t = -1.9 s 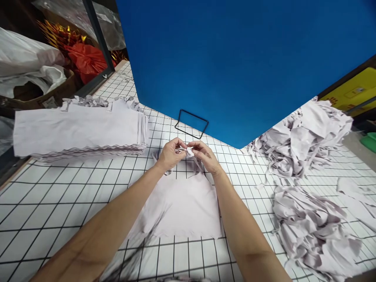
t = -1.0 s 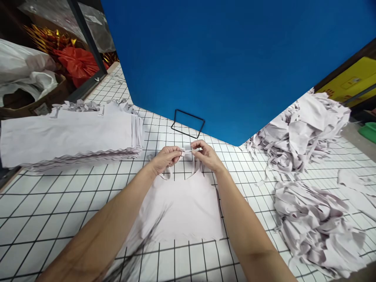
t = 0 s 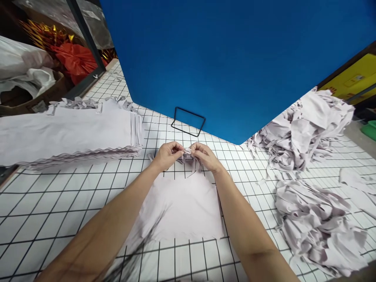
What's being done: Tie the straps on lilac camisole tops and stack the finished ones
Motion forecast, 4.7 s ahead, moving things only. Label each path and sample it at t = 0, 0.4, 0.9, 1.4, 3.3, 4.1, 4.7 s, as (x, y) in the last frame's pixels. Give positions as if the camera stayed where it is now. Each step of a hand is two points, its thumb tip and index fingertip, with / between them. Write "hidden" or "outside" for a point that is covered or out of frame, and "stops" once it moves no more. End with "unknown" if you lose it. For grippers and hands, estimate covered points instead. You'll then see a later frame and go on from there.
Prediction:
lilac camisole top: (184, 207) (184, 207) (183, 207) (184, 207) (174, 214) stops
lilac camisole top: hidden hidden hidden hidden (367, 224) (264, 214) (191, 252)
left hand: (186, 152)/(183, 151) (187, 150)/(184, 150) (183, 153)/(179, 149) (195, 153)/(191, 155) (242, 211)/(227, 202) (216, 201)/(197, 190) (175, 242)/(173, 235)
right hand: (192, 151)/(193, 153) (192, 148)/(194, 151) (191, 150)/(195, 152) (198, 144)/(201, 147) (370, 200)/(357, 200) outside/(346, 185) (207, 241)/(210, 238)

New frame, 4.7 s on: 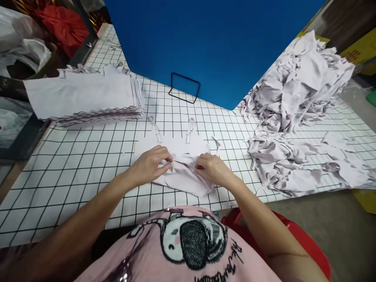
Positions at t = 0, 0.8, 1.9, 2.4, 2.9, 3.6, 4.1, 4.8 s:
lilac camisole top: (183, 174) (190, 159) (196, 160) (227, 150) (222, 139) (219, 115) (213, 137) (237, 109)
left hand: (171, 164)/(170, 164) (176, 129)/(176, 138) (189, 143)/(184, 149) (232, 179)/(234, 178) (246, 103)/(235, 120) (248, 23)/(237, 63) (230, 56)/(241, 61) (168, 120)/(170, 125)
right hand: (195, 170)/(198, 170) (210, 144)/(211, 148) (214, 147)/(213, 154) unknown

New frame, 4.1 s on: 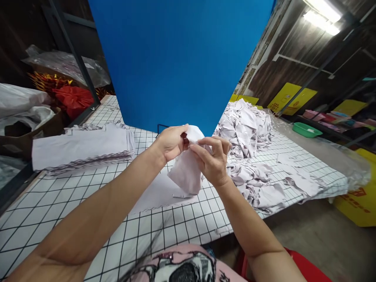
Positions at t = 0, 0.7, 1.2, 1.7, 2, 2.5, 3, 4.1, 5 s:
lilac camisole top: (188, 166) (198, 148) (197, 149) (192, 153) (187, 160) (212, 159) (205, 157) (159, 182) (159, 190)
left hand: (189, 125)/(194, 127) (158, 159)/(160, 162) (143, 152)/(141, 156) (141, 149)/(137, 153) (145, 156)/(142, 159) (186, 163)/(187, 143) (167, 174)/(167, 175) (127, 195)/(128, 196) (122, 213)/(123, 212)
right hand: (195, 149)/(189, 147) (245, 114)/(243, 115) (243, 116)/(243, 111) (232, 123)/(229, 119) (233, 122)/(230, 119) (214, 131)/(208, 132) (244, 117)/(243, 115) (193, 189)/(191, 188) (192, 181)/(191, 180)

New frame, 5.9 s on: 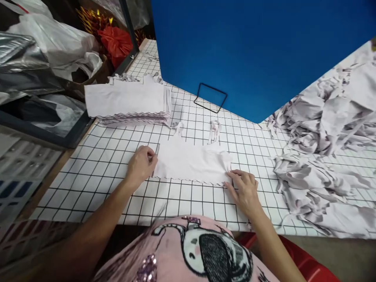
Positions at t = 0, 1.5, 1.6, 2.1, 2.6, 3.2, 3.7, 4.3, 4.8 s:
left hand: (156, 156)/(154, 156) (217, 160)/(218, 147) (218, 161)/(219, 146) (216, 161)/(217, 147) (217, 161)/(218, 146) (218, 161)/(217, 147) (218, 160)/(218, 147) (221, 154)/(222, 154) (216, 153)/(216, 157)
right hand: (226, 182)/(226, 173) (219, 124)/(219, 125) (220, 121)/(219, 122) (232, 173)/(220, 159) (217, 144)/(220, 145) (240, 172)/(237, 179) (240, 165)/(236, 166) (224, 151)/(225, 152) (218, 153)/(214, 145)

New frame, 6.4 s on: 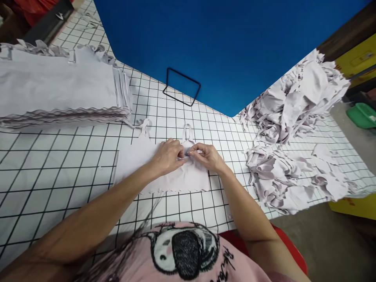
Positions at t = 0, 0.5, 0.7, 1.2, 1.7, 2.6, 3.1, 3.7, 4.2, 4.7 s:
lilac camisole top: (163, 168) (163, 169) (162, 169) (162, 169) (162, 169) (163, 169) (163, 168) (163, 168) (164, 172) (156, 170)
left hand: (186, 160)/(181, 159) (186, 159)/(181, 162) (185, 159)/(182, 162) (186, 160)/(182, 162) (187, 159)/(185, 161) (191, 158)/(184, 161) (190, 157)/(194, 143) (192, 158)/(194, 144) (176, 149)/(180, 143) (144, 152)/(154, 145)
right hand: (191, 152)/(191, 155) (187, 155)/(187, 158) (187, 156)/(187, 159) (188, 156)/(188, 159) (191, 157)/(191, 160) (191, 126)/(194, 125) (183, 125)/(191, 124) (194, 125)/(189, 123) (179, 124)/(179, 127) (139, 121)/(145, 126)

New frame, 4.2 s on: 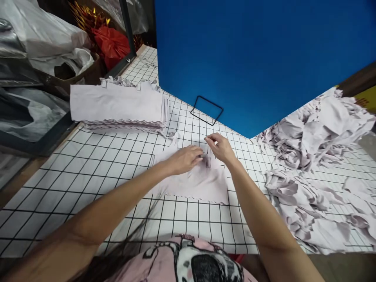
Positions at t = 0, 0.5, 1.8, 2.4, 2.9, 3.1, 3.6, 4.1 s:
lilac camisole top: (189, 178) (181, 176) stops
left hand: (202, 159)/(205, 155) (174, 158)/(182, 154) (173, 158)/(180, 147) (174, 157)/(180, 145) (173, 157)/(180, 147) (176, 154)/(177, 153) (178, 158)/(179, 160) (180, 161)/(179, 160)
right hand: (206, 138)/(205, 141) (174, 133)/(177, 137) (193, 167)/(188, 165) (185, 169)/(189, 170) (187, 168)/(192, 171) (187, 156)/(190, 161) (182, 158)/(179, 149) (183, 157)/(183, 158)

